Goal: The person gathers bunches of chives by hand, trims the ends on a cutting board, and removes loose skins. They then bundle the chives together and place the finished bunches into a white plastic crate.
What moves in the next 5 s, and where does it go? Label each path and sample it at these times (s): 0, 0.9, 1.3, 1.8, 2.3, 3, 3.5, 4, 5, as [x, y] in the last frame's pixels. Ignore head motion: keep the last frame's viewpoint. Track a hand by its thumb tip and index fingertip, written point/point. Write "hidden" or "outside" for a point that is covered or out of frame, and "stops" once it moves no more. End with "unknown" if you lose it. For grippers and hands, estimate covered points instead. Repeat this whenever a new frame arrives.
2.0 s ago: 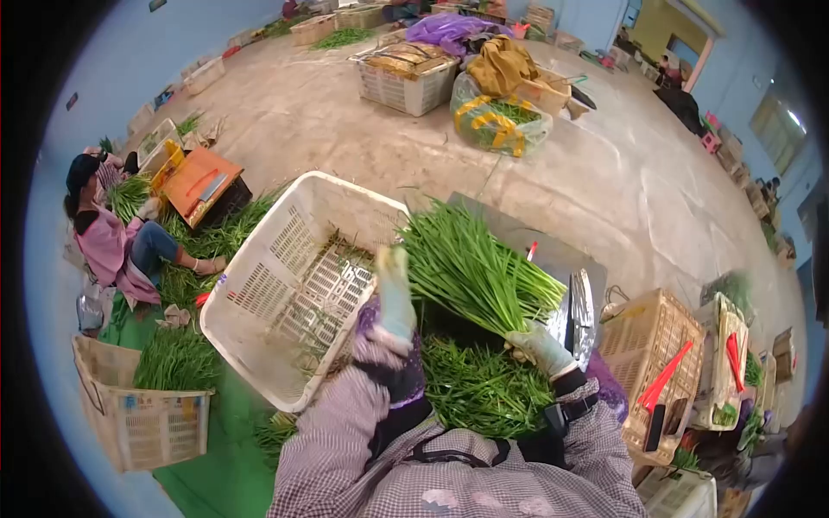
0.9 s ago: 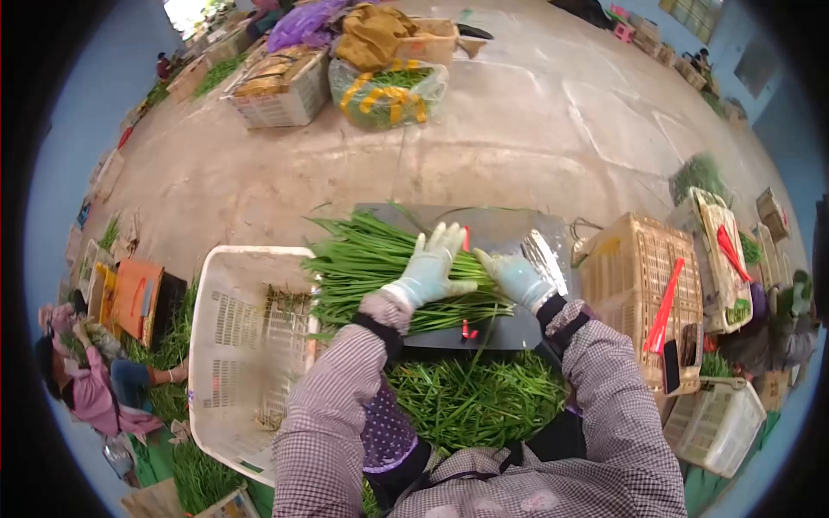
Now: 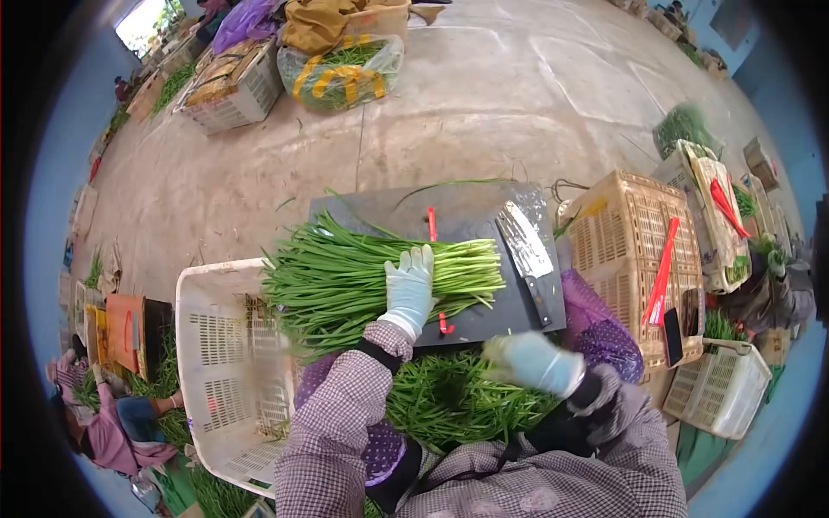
bunch of green chives: hidden hidden hidden [374, 486] [374, 486] [374, 493] [375, 476] [370, 475] [353, 487]
left hand: [435, 302]/[424, 248] [438, 300]/[424, 236] [359, 323]/[333, 270] outside [368, 495]/[373, 479] outside/[368, 512] [379, 505]/[376, 499] [372, 501]/[374, 493] [374, 485]/[376, 478]
right hand: [486, 377]/[490, 359] [513, 379]/[512, 364] [465, 362]/[475, 359] [417, 426]/[421, 423] [368, 511]/[339, 502] outside/[339, 504] [372, 501]/[349, 471] [367, 498]/[345, 472] outside/[330, 506]

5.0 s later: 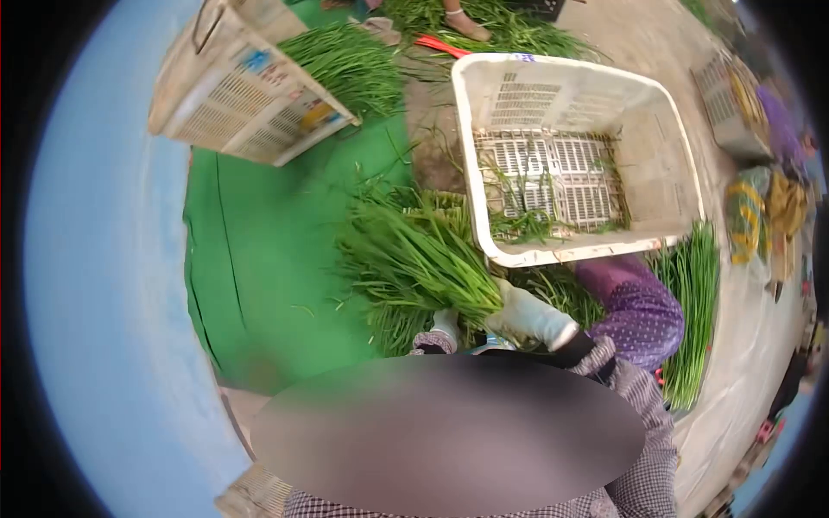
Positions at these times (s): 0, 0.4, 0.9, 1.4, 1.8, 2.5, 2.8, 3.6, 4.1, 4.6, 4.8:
bunch of green chives: [425, 262] [465, 214] [444, 231] [561, 181] [670, 169] [711, 159] [708, 127] [665, 353] [698, 271] [689, 277] [692, 259]
left hand: [460, 302]/[461, 299] [466, 311]/[478, 317] [508, 361]/[553, 305] [718, 371]/[741, 312] [777, 302]/[774, 300] [815, 314]/[814, 298] [816, 286]/[814, 283] [709, 449]/[706, 447] [731, 430]/[737, 411] stops
right hand: [489, 320]/[488, 284] [543, 325]/[532, 281] [557, 362]/[566, 304] [625, 478]/[704, 443] [635, 467]/[642, 461] [638, 494]/[651, 488] [635, 490]/[638, 484] [680, 488]/[678, 480] [656, 467]/[664, 463] [667, 457]/[666, 454] [649, 458]/[652, 455]

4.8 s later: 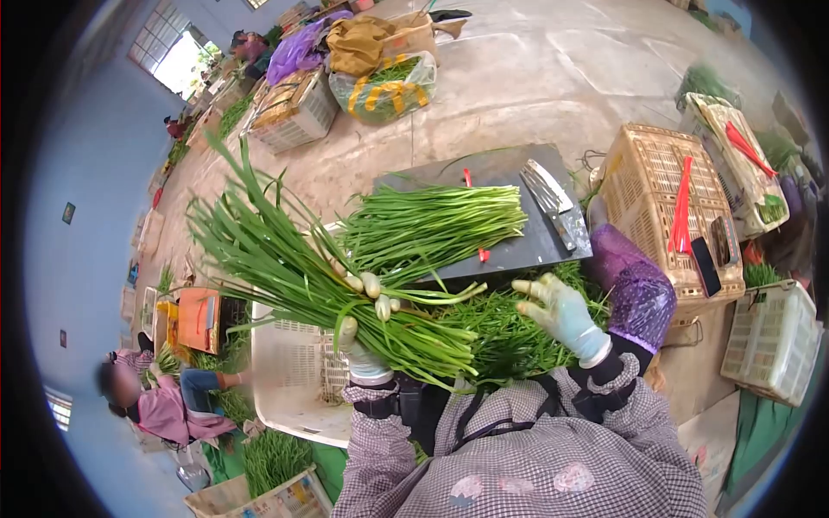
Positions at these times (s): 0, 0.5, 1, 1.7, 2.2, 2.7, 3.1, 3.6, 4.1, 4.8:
bunch of green chives: [330, 291] [341, 290] [326, 303] [310, 304] [276, 261] [336, 169] [477, 8] [522, 68] [524, 57] [551, 65]
left hand: [351, 324]/[357, 281] [358, 330]/[372, 287] [336, 338]/[346, 300] [323, 331]/[330, 292] [275, 266]/[287, 246] [378, 191]/[380, 172] [507, 63]/[511, 55] [542, 95]/[532, 82] [476, 137]/[470, 111] [463, 150]/[467, 136]
right hand: [521, 306]/[519, 301] [487, 308]/[493, 305] [535, 334]/[544, 331] [510, 296]/[511, 271] [464, 201]/[466, 196] [433, 167]/[425, 134] [488, 37]/[484, 9] [519, 89]/[513, 65] [510, 54]/[509, 50] [541, 57]/[541, 52]

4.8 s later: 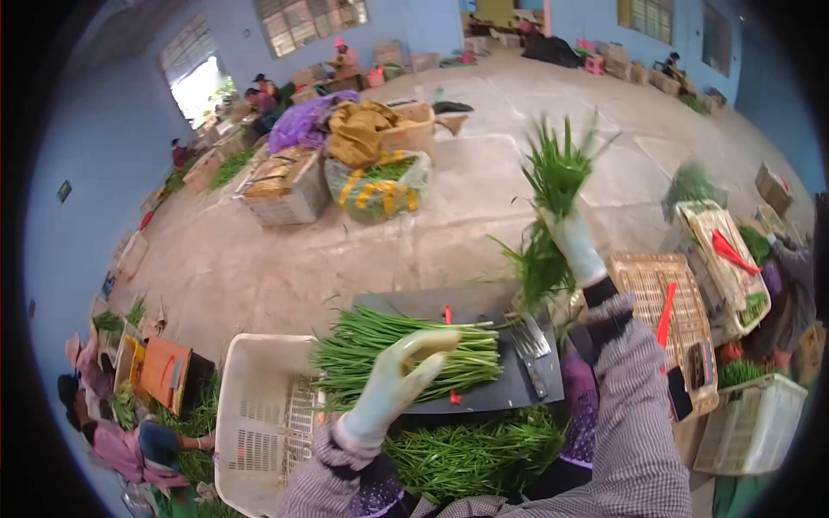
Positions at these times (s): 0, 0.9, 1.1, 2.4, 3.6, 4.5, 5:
bunch of green chives: [551, 220] [426, 493] [385, 515] outside [328, 501] [338, 501] [337, 499]
left hand: [447, 361]/[453, 334] [476, 491]/[463, 443] [343, 484]/[358, 475] outside/[230, 516] [249, 491]/[242, 481] [260, 494]/[255, 483] [259, 493]/[253, 480]
right hand: [542, 212]/[543, 203] outside/[404, 444] [456, 475]/[417, 459] [424, 482]/[429, 472] [473, 480]/[459, 479] [470, 462]/[458, 471] [425, 497]/[419, 489]

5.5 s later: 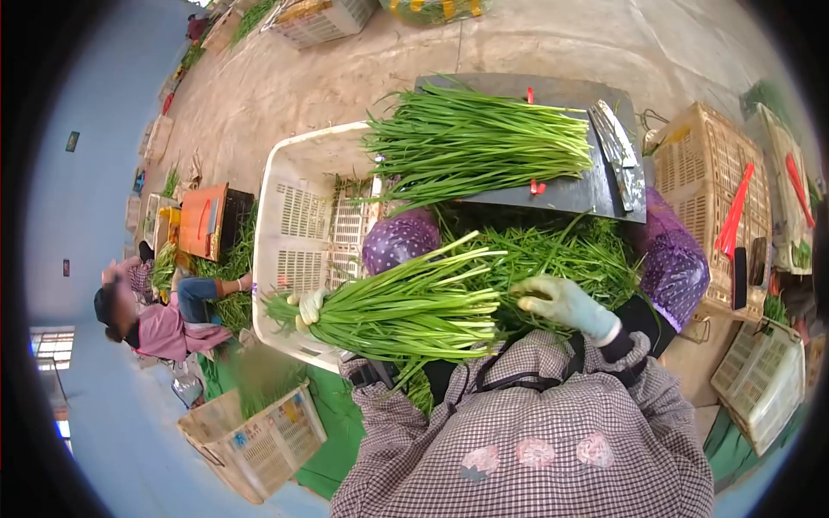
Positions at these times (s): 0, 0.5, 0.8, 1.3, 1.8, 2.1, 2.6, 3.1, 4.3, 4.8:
bunch of green chives: [391, 312] [381, 318] [389, 312] [375, 313] [394, 308] [384, 314] [386, 311] [386, 310] [388, 312] [350, 318]
left hand: [297, 315]/[291, 297] [288, 326]/[284, 305] [298, 326]/[293, 307] [288, 324]/[282, 305] [307, 314]/[302, 293] [302, 324]/[295, 306] [299, 314]/[296, 293] [299, 308]/[305, 314] [301, 311]/[296, 289] [282, 330]/[271, 309]
right hand: [522, 313]/[515, 289] [486, 280]/[481, 291] [558, 285]/[560, 289] [489, 257]/[474, 262] [472, 275]/[466, 264] [521, 228]/[512, 239] [487, 221]/[464, 219] [460, 244]/[452, 242] [453, 288]/[444, 271] [448, 289]/[453, 282]

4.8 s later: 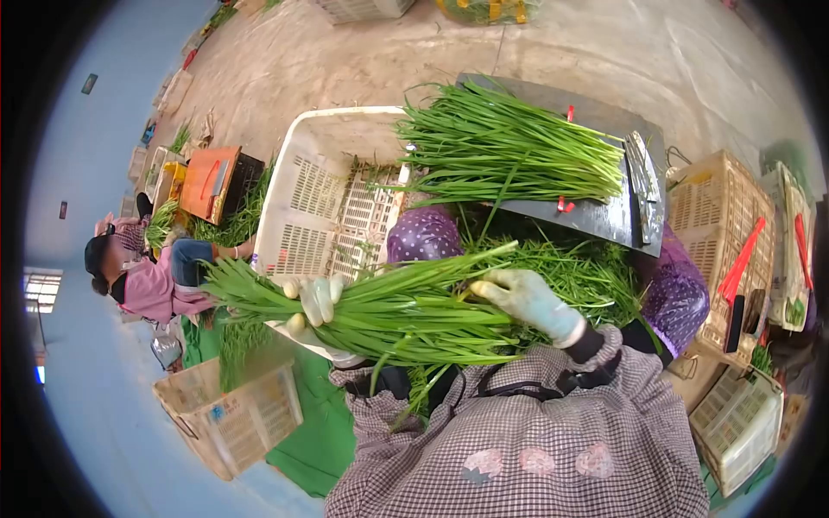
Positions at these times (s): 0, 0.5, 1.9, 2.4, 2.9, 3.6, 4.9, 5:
bunch of green chives: [376, 311] [379, 312] [400, 296] [402, 292] [400, 296] stops
left hand: [298, 315]/[289, 290] [298, 319]/[289, 286] [312, 300]/[319, 303] [316, 293]/[318, 287] [312, 294]/[311, 279] [312, 296]/[315, 290] [311, 293]/[314, 271] [311, 295]/[313, 274]
right hand: [476, 294]/[478, 287] [613, 246]/[570, 209] [557, 262]/[547, 260] [554, 303]/[554, 294] [528, 291]/[512, 282] [547, 262]/[541, 258] [498, 270]/[485, 263] [536, 253]/[521, 248]

